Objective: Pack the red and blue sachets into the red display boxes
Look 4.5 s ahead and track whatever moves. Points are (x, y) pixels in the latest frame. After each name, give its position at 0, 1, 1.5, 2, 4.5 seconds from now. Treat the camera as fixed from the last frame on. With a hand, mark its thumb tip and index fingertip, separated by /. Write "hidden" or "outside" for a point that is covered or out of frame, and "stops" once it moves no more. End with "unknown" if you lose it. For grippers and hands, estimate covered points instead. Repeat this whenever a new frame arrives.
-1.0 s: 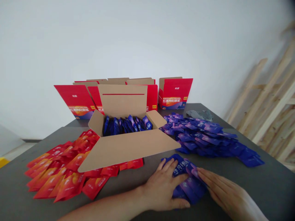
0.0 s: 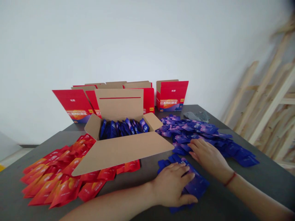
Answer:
bunch of blue sachets: (184, 182) (185, 182) (182, 184) (174, 184) (147, 113)
left hand: (200, 206)/(196, 176) (195, 195)/(190, 180) (172, 159)/(177, 159) (171, 180)/(167, 170) (149, 116)/(152, 106)
right hand: (191, 151)/(189, 149) (211, 188)/(203, 178) (200, 188)/(191, 175) (186, 204)/(182, 181) unknown

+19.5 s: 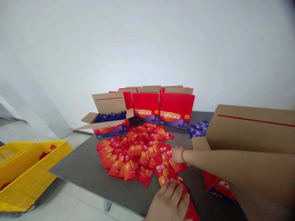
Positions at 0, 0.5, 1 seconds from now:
bunch of red sachets: (171, 183) (175, 183) (194, 212)
left hand: (192, 214)/(189, 194) outside/(195, 191) outside/(195, 207)

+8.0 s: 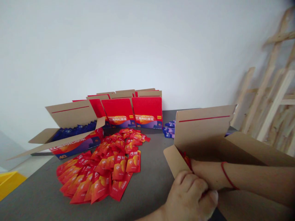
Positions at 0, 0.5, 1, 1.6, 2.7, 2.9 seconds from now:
red display box: (217, 163) (210, 164) stops
red sachet: (134, 161) (130, 157) (157, 190) (154, 191) (160, 186) (160, 188)
red sachet: (120, 168) (120, 168) (120, 168) (119, 165) (150, 195) (150, 195)
red sachet: (120, 186) (120, 186) (120, 186) (120, 186) (132, 175) (131, 171)
left hand: (213, 194)/(215, 192) (146, 163)/(143, 152) (160, 196)/(162, 179) (124, 173)/(128, 165) (127, 189)/(131, 174) (126, 180)/(130, 175)

